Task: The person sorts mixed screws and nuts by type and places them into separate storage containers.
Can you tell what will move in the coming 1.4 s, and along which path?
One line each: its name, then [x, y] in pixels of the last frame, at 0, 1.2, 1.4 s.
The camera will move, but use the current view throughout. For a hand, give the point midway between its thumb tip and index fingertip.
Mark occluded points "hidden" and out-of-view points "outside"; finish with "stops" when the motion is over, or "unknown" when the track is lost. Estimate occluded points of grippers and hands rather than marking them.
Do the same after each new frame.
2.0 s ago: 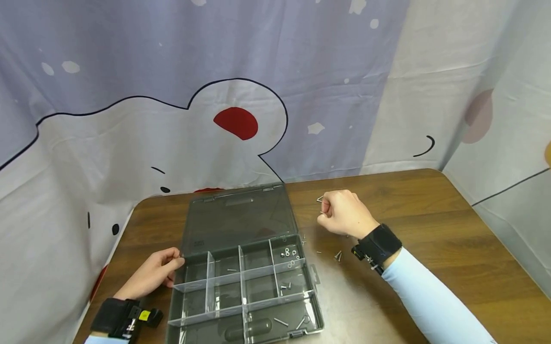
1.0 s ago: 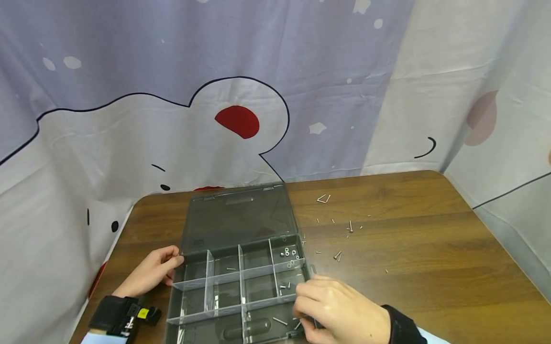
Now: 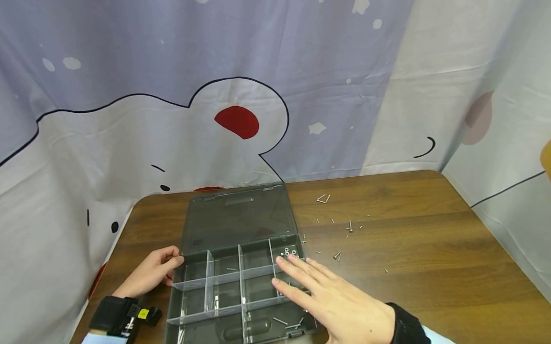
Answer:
right hand: [285, 312] [310, 206] unknown

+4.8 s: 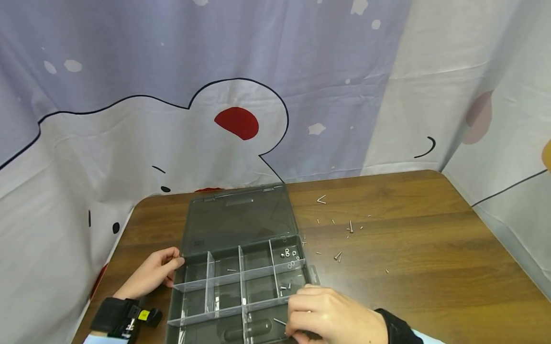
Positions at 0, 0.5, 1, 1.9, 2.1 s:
right hand: [289, 326] [271, 324] [275, 321] [301, 224] unknown

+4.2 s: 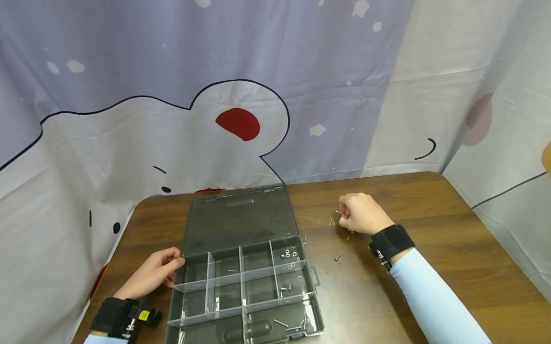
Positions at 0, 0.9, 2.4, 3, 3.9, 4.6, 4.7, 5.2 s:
long silver screw: [338, 213] [305, 271] [288, 328] stops
right hand: [340, 215] [310, 268] [275, 307] [292, 255] [322, 227] [330, 227] [331, 228] [336, 229]

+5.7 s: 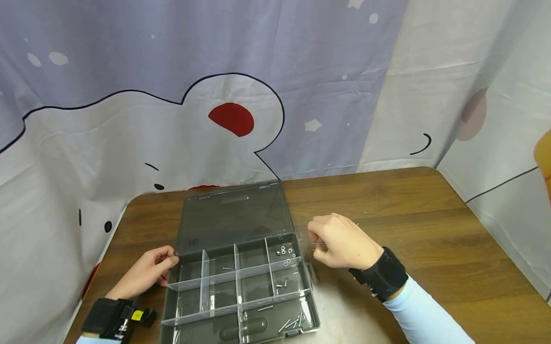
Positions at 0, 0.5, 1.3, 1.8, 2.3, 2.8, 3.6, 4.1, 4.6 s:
long silver screw: [314, 245] [300, 280] [278, 314] stops
right hand: [317, 242] [303, 276] [275, 304] [276, 289] [304, 230] [328, 215] [344, 224] [345, 222] unknown

